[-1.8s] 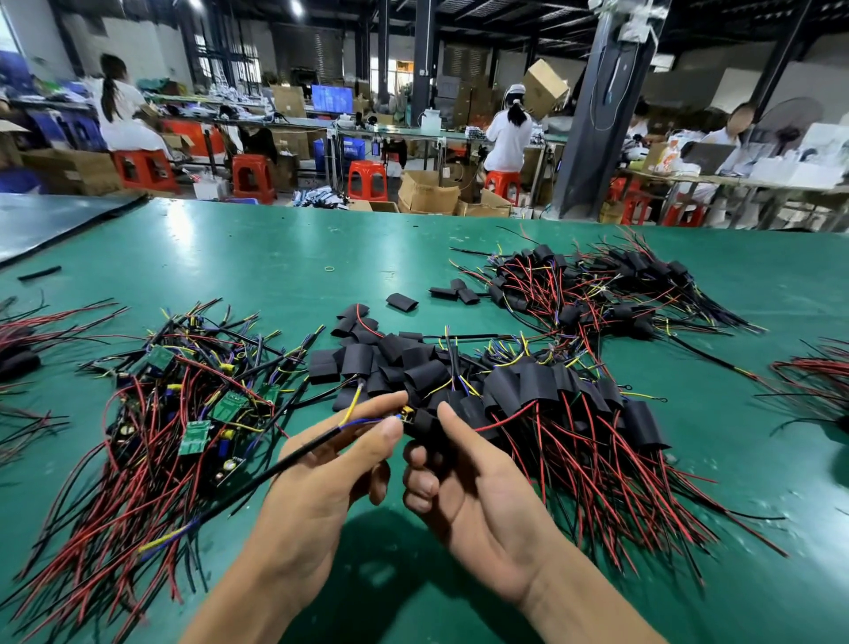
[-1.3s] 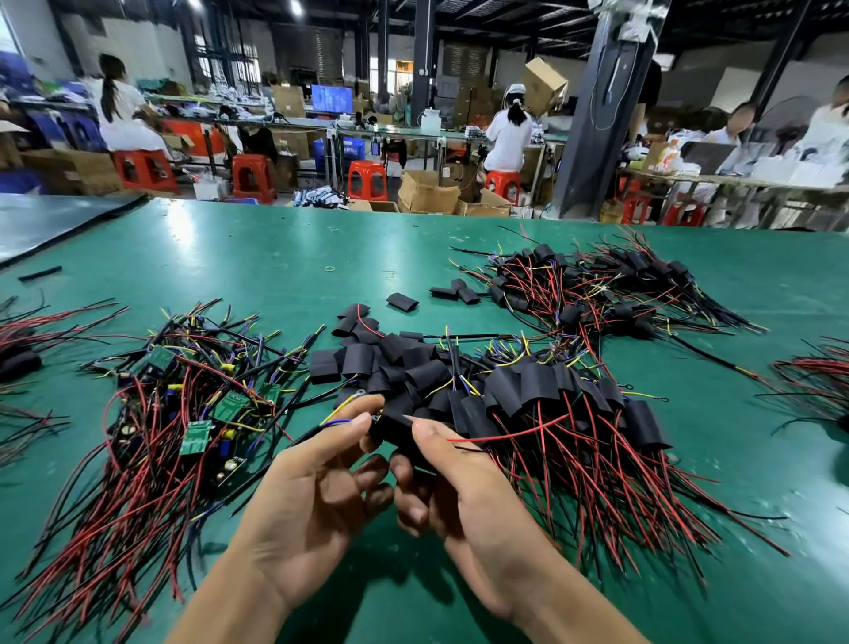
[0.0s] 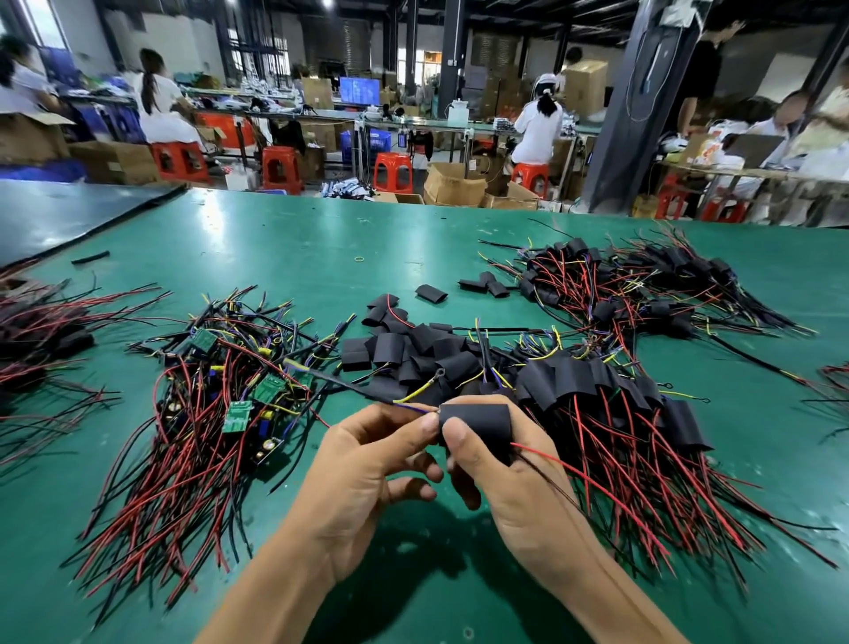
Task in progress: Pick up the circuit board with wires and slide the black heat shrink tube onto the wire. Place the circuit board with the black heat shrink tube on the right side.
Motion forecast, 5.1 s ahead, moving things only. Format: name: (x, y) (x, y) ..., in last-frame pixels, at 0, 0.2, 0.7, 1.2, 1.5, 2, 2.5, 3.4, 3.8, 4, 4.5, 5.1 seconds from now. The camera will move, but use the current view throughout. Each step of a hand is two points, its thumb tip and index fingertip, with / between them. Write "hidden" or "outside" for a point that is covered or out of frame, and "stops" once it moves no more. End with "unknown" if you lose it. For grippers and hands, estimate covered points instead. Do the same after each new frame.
circuit board with wires: (454, 421) (452, 420) (454, 422) (551, 365) (583, 365) stops
black heat shrink tube: (475, 424) (477, 424) (470, 426) (555, 370) (587, 372) stops
circuit board with wires: (237, 417) (237, 417) (237, 417) (237, 417) (237, 417) (240, 408) (243, 398) (324, 392) (383, 388) (361, 380) (312, 392) (315, 386)
black heat shrink tube: hidden hidden hidden hidden hidden hidden hidden (428, 470) (451, 475) (490, 446) (430, 482) (464, 453)
left hand: (441, 431)/(441, 422) (440, 432)/(446, 423) (441, 436)/(458, 420) (423, 419)/(415, 443) (358, 415)/(360, 403) (255, 424)/(248, 377) (256, 401)/(247, 372) (331, 376)/(333, 384) (375, 387)/(381, 372) (358, 380)/(351, 366) (331, 389)/(309, 378) (327, 381)/(320, 377)
right hand: (449, 425)/(441, 417) (459, 415)/(437, 412) (476, 397)/(427, 398) (565, 367)/(543, 366) (591, 369)/(542, 374) (421, 465)/(420, 443) (401, 436)/(413, 392) (390, 485)/(426, 453) (413, 475)/(447, 462) (453, 434)/(466, 446) (413, 504)/(438, 425) (433, 481)/(451, 423)

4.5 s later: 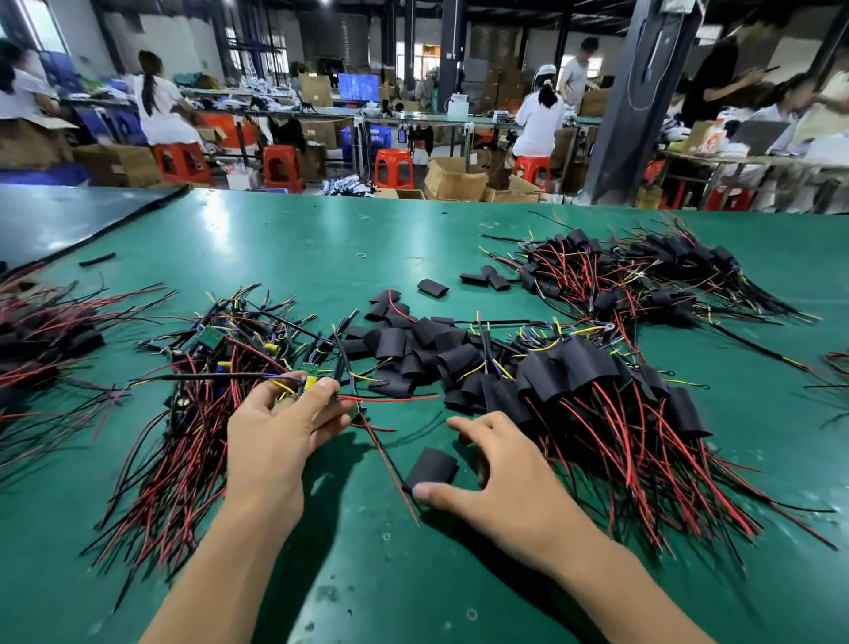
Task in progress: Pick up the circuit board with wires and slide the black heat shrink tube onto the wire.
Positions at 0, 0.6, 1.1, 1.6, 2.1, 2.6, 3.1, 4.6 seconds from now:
circuit board with wires: (313, 385) (316, 379) (327, 381) (326, 381) (324, 371) (330, 370) (333, 371) (365, 375)
black heat shrink tube: (431, 471) (462, 442) (462, 443) (455, 472) (506, 400) (525, 382) (528, 382) (502, 395)
left hand: (332, 382)/(310, 372) (327, 374)/(321, 371) (337, 381)/(333, 378) (334, 379)/(329, 378) (327, 373)/(324, 368) (331, 375)/(330, 372) (335, 377)/(336, 370) (373, 382)/(366, 372)
right hand: (414, 492)/(439, 416) (432, 469)/(450, 413) (449, 449)/(466, 418) (438, 497)/(431, 462) (474, 417)/(490, 384) (510, 386)/(500, 379) (521, 382)/(508, 393) (483, 399)/(469, 388)

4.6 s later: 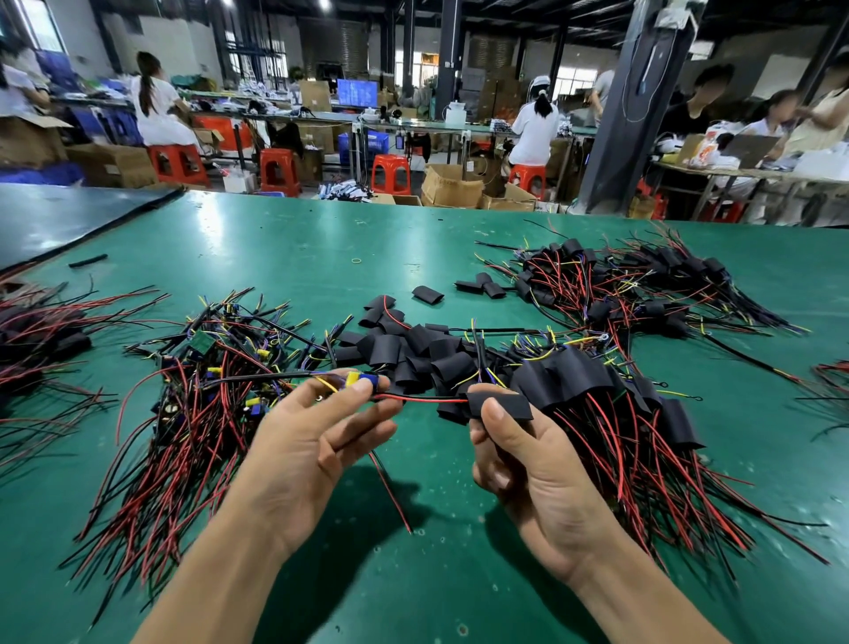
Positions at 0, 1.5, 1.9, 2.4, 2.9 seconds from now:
circuit board with wires: (361, 382) (453, 428) (438, 435) (554, 346) (576, 367)
black heat shrink tube: (499, 406) (468, 428) (450, 439) (558, 351) (580, 371)
left hand: (368, 390)/(362, 379) (438, 435)/(443, 427) (420, 436)/(426, 425) (397, 403)/(408, 398) (384, 429)/(387, 428)
right hand: (480, 410)/(466, 398) (443, 442)/(441, 414) (457, 429)/(428, 444) (575, 362)/(537, 354) (529, 374)/(461, 394)

